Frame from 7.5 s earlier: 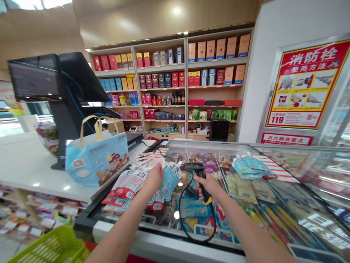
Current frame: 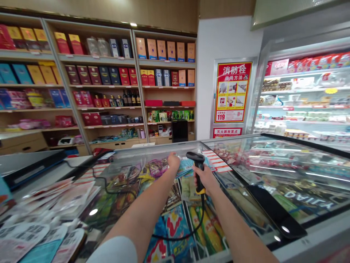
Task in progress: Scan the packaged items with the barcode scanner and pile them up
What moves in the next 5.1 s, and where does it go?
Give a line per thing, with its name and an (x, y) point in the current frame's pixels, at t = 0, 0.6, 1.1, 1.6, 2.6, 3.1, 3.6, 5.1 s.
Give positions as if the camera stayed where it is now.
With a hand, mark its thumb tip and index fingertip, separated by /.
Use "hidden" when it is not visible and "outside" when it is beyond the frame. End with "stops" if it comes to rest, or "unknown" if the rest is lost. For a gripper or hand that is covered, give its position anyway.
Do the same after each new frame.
black and yellow barcode scanner: (199, 166) (179, 176) (141, 186) (145, 188) (143, 195) (143, 194) (195, 168) (141, 189)
blue spouted pouch: (186, 166) (164, 181) stops
red and white spouted pouch: (25, 241) (28, 247) (32, 252) (123, 173) (121, 176) (120, 177) hidden (185, 169)
blue spouted pouch: (46, 248) (46, 248) (46, 248) (46, 248) (46, 248) (46, 248) (46, 248) outside
left hand: (180, 158)/(179, 156) (67, 219)/(62, 212) (13, 249)/outside (109, 172)/(109, 173) unknown
right hand: (190, 166)/(195, 168) (170, 179)/(177, 182) (131, 191)/(139, 193) (134, 196)/(144, 195) (134, 204)/(142, 207) (133, 200)/(142, 201) (186, 170)/(191, 173) (133, 191)/(138, 197)

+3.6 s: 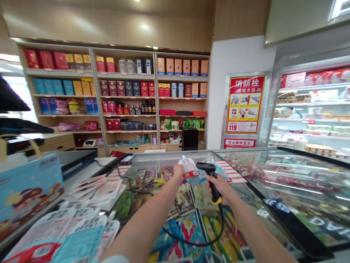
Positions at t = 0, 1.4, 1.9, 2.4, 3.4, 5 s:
black and yellow barcode scanner: (211, 175) (163, 188) (163, 194) (163, 192) (160, 196) (222, 173)
blue spouted pouch: (83, 240) (86, 251) (89, 245) (135, 175) (137, 176) hidden
right hand: (203, 176)/(208, 179) (157, 190)/(161, 195) (156, 197)/(160, 202) (153, 196)/(160, 201) (151, 203)/(158, 208) (213, 172)/(217, 175)

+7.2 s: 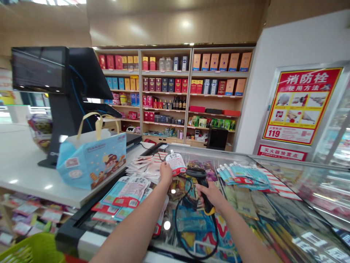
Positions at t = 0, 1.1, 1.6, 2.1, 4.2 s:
black and yellow barcode scanner: (202, 180) (202, 181) (245, 171) (266, 172) (208, 181)
red and white spouted pouch: (176, 164) hidden (215, 166) hidden (251, 172)
red and white spouted pouch: (161, 216) (161, 216) (161, 216) (161, 216) (180, 167)
right hand: (194, 185)/(199, 190) (195, 185)/(200, 192) (237, 169)/(242, 174) (256, 170)/(260, 175) (201, 184)/(206, 189)

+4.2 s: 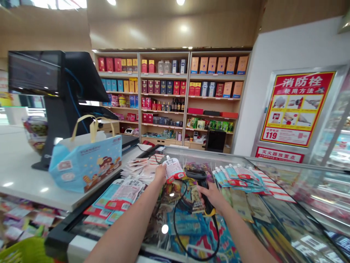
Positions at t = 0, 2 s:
black and yellow barcode scanner: (202, 183) (275, 181)
red and white spouted pouch: (174, 169) (242, 171)
left hand: (168, 164)/(168, 163) (232, 163)/(230, 158)
right hand: (195, 186)/(200, 192) (264, 178)/(269, 186)

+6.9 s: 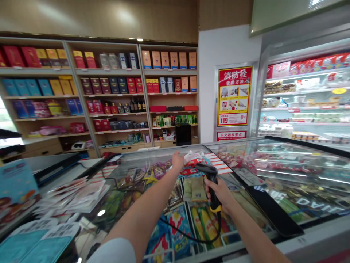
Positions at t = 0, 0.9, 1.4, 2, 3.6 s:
black and yellow barcode scanner: (211, 179) (137, 195) (127, 200) (125, 204) (204, 168)
blue spouted pouch: (55, 243) outside (16, 256) (83, 194) (182, 159)
left hand: (182, 157)/(180, 154) outside/(50, 240) (60, 220)/(55, 227) (94, 184)/(95, 187) (177, 154)/(176, 152)
right hand: (203, 180)/(208, 185) (127, 198)/(134, 204) (115, 205)/(125, 207) (113, 214)/(124, 214) (195, 168)/(200, 172)

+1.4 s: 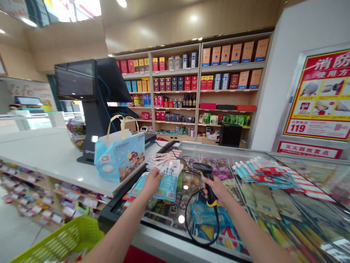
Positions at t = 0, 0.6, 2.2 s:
black and yellow barcode scanner: (208, 178) (206, 180) (295, 177)
blue spouted pouch: (167, 184) (182, 161) (259, 158)
left hand: (162, 173)/(160, 176) (174, 157)/(175, 159) (243, 151)/(241, 149)
right hand: (200, 177)/(204, 182) (199, 184)/(204, 187) (282, 172)/(286, 179)

